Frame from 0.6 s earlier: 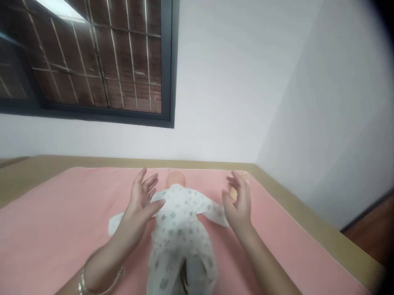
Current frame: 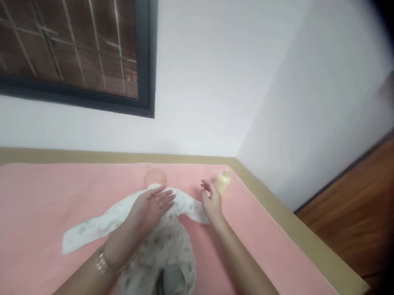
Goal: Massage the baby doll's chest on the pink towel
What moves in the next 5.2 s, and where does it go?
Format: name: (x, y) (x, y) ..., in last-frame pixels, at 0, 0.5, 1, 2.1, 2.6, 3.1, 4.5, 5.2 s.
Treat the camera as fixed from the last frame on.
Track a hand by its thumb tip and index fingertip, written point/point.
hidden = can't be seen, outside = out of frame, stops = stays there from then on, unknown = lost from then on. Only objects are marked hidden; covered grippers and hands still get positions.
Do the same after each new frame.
left hand: (160, 191)/(163, 187) (181, 183)/(191, 186) (214, 168)/(225, 170) (139, 190)/(155, 186) (138, 191)/(157, 187) (139, 194)/(149, 187) (134, 198)/(135, 205) (134, 202)/(134, 205)
right hand: (202, 192)/(200, 182) (223, 173)/(223, 167) (222, 165)/(219, 164) (123, 248)/(130, 202) (124, 222)/(123, 194) (125, 219)/(126, 187) (154, 212)/(149, 196) (140, 220)/(134, 208)

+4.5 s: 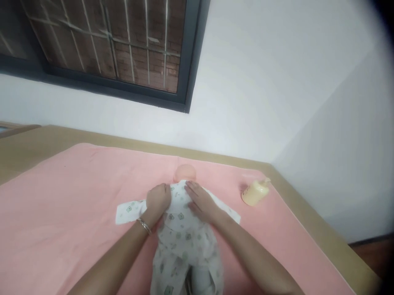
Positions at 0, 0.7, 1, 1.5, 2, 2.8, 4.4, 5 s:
baby doll in white patterned onesie: (185, 225) (186, 234) (185, 233) (184, 233) (185, 235) (187, 244) (189, 232) (188, 231)
left hand: (168, 186)/(168, 192) (167, 190)/(167, 192) (166, 188)/(165, 192) (166, 188)/(165, 192) (166, 187)/(165, 191) (173, 182)/(172, 188) (185, 187)/(179, 189) (185, 181)/(179, 190)
right hand: (186, 204)/(182, 188) (174, 209)/(169, 197) (183, 205)/(180, 189) (181, 204)/(179, 187) (181, 199)/(178, 185) (181, 220)/(182, 199) (196, 187)/(197, 189) (194, 193)/(195, 187)

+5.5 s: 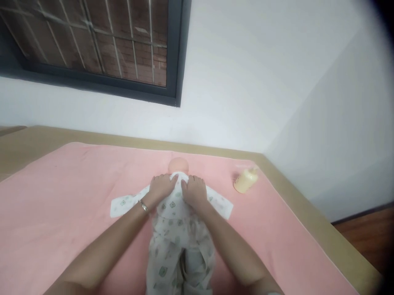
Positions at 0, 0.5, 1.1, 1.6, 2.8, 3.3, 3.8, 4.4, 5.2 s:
left hand: (178, 177)/(172, 184) (179, 175)/(172, 183) (178, 175)/(172, 181) (181, 193)/(173, 180) (176, 184)/(170, 181) (180, 188)/(173, 180) (178, 179)/(170, 182) (180, 174)/(173, 183) (177, 172)/(173, 180)

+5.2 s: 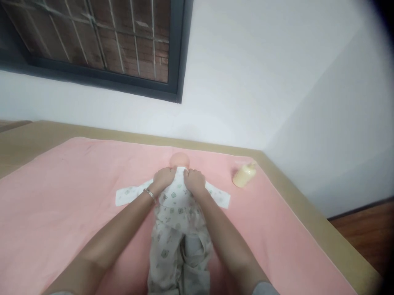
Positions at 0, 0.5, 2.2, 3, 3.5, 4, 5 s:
left hand: (177, 166)/(173, 174) (180, 189)/(173, 177) (180, 182)/(170, 175) (182, 171)/(173, 175) (181, 171)/(172, 176) (174, 177)/(173, 175) (177, 209)/(180, 194)

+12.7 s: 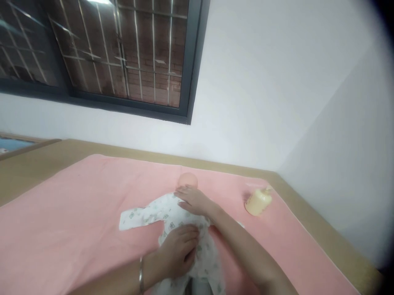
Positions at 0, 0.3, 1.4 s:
right hand: (179, 205)/(174, 195) (176, 215)/(170, 204) (177, 210)/(170, 206)

